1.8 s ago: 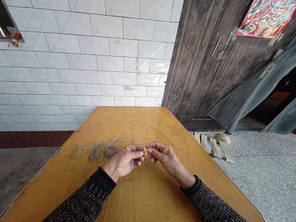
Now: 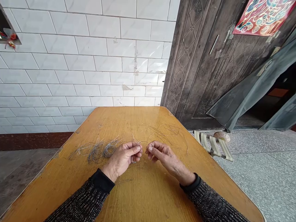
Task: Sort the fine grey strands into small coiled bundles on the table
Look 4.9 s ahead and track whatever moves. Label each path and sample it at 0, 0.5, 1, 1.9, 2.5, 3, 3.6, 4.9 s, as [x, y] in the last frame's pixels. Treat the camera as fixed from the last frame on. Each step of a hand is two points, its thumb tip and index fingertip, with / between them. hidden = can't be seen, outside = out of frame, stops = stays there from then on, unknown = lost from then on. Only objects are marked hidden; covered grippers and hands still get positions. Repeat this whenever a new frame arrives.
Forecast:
small coil of grey wire: [144, 151] [145, 154] [142, 155] [145, 156] [144, 154] [144, 153] [145, 153] [145, 157]
left hand: [142, 149]/[142, 149] [147, 154]/[146, 156] [146, 155]/[147, 157] [149, 155]/[147, 160] [147, 154]/[145, 153] [147, 152]/[146, 151] [146, 152]/[148, 156] [148, 155]/[147, 160]
right hand: [148, 148]/[148, 153] [153, 151]/[149, 150] [150, 150]/[147, 146] [149, 152]/[144, 147] [150, 151]/[144, 146] [151, 148]/[145, 143] [152, 150]/[147, 150] [148, 154]/[143, 151]

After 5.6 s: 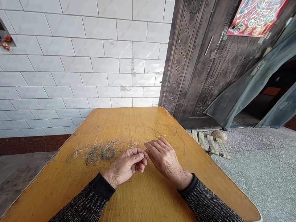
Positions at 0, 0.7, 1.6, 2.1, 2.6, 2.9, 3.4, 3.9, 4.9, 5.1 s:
small coil of grey wire: [144, 155] [142, 154] [140, 149] [142, 147] [142, 150] [141, 150] [141, 150] [141, 151] [143, 151] [144, 151]
left hand: [144, 153]/[146, 157] [142, 152]/[143, 155] [137, 145]/[137, 145] [138, 146]/[138, 144] [139, 147]/[138, 149] [139, 146]/[139, 150] [138, 146]/[137, 148] [138, 146]/[138, 148] [142, 152]/[142, 151] [145, 155]/[144, 153]
right hand: [148, 150]/[144, 146] [146, 153]/[144, 141] [147, 147]/[144, 150] [145, 149]/[146, 154] [146, 149]/[143, 145] [146, 150]/[142, 145] [144, 153]/[144, 158] [147, 150]/[146, 155] stops

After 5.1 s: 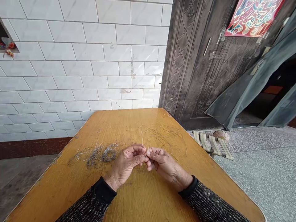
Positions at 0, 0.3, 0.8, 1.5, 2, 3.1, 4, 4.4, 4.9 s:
left hand: [146, 157]/[145, 154] [144, 152]/[146, 154] [144, 152]/[146, 156] [144, 154]/[141, 154] [144, 156]/[138, 154] [142, 151]/[143, 154] [141, 156]/[142, 156] [141, 153]/[140, 154] [137, 148]/[141, 151]
right hand: [147, 151]/[146, 158] [148, 150]/[148, 156] [149, 149]/[149, 156] [146, 154]/[143, 159] [144, 155]/[142, 162] [146, 150]/[146, 157] [147, 154]/[148, 165] [145, 155]/[147, 162] [146, 152]/[150, 161]

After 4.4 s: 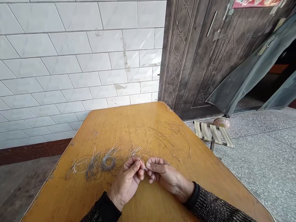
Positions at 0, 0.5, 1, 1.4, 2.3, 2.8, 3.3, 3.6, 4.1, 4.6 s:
small coil of grey wire: [144, 162] [145, 160] [141, 162] [121, 149] [129, 154] [129, 154] [130, 156] [136, 165] [135, 157] [140, 156]
fine grey wire strand: hidden hidden hidden hidden [176, 133] [167, 141] [151, 128] [147, 150] [133, 143] [130, 142]
left hand: [142, 163]/[141, 164] [138, 157]/[142, 158] [140, 158]/[140, 160] [120, 145]/[123, 147] [129, 151]/[131, 153] [129, 151]/[132, 154] [130, 151]/[134, 154] [132, 154]/[141, 160] [138, 158]/[137, 157] [141, 155]/[141, 156]
right hand: [147, 164]/[149, 170] [147, 161]/[152, 169] [149, 157]/[150, 161] [146, 154]/[150, 160] [183, 129]/[180, 131] [168, 145]/[168, 148] [162, 142]/[162, 144] [159, 153]/[155, 152] [164, 142]/[160, 138] [154, 159]/[152, 157]

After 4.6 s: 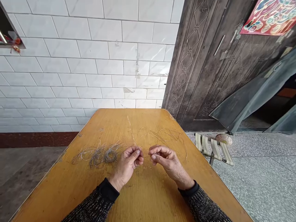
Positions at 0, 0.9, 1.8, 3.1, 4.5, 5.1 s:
small coil of grey wire: [141, 152] [139, 153] [141, 155] [144, 159] stops
fine grey wire strand: [133, 138] [135, 139] [144, 152] [146, 157] [148, 150] [143, 150]
left hand: [141, 151]/[141, 152] [140, 152]/[139, 151] [143, 155]/[145, 152] [143, 162]/[148, 164] [145, 157]/[145, 164] [144, 157]/[147, 157]
right hand: [152, 156]/[151, 154] [153, 151]/[150, 152] [151, 157]/[146, 154] [151, 160]/[148, 161] [147, 156]/[147, 153] [145, 158]/[144, 159]

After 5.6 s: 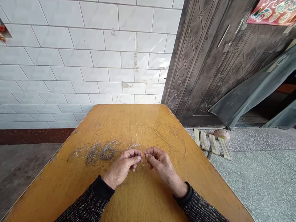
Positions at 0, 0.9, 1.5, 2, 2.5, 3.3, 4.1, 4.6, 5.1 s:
small coil of grey wire: [143, 160] [141, 158] [142, 157] [142, 157] [143, 157] [142, 156] [144, 154] stops
left hand: [143, 157]/[143, 159] [141, 156]/[140, 154] [141, 156]/[140, 154] [141, 156]/[140, 155] [141, 155]/[140, 154] [141, 155]/[140, 153] [142, 156]/[142, 153] [141, 155]/[141, 155] [142, 156]/[140, 152]
right hand: [144, 153]/[146, 157] [143, 163]/[144, 159] [145, 159]/[145, 157] [147, 156]/[146, 156] [148, 155]/[146, 153] [143, 160]/[145, 157] [149, 152]/[148, 156] stops

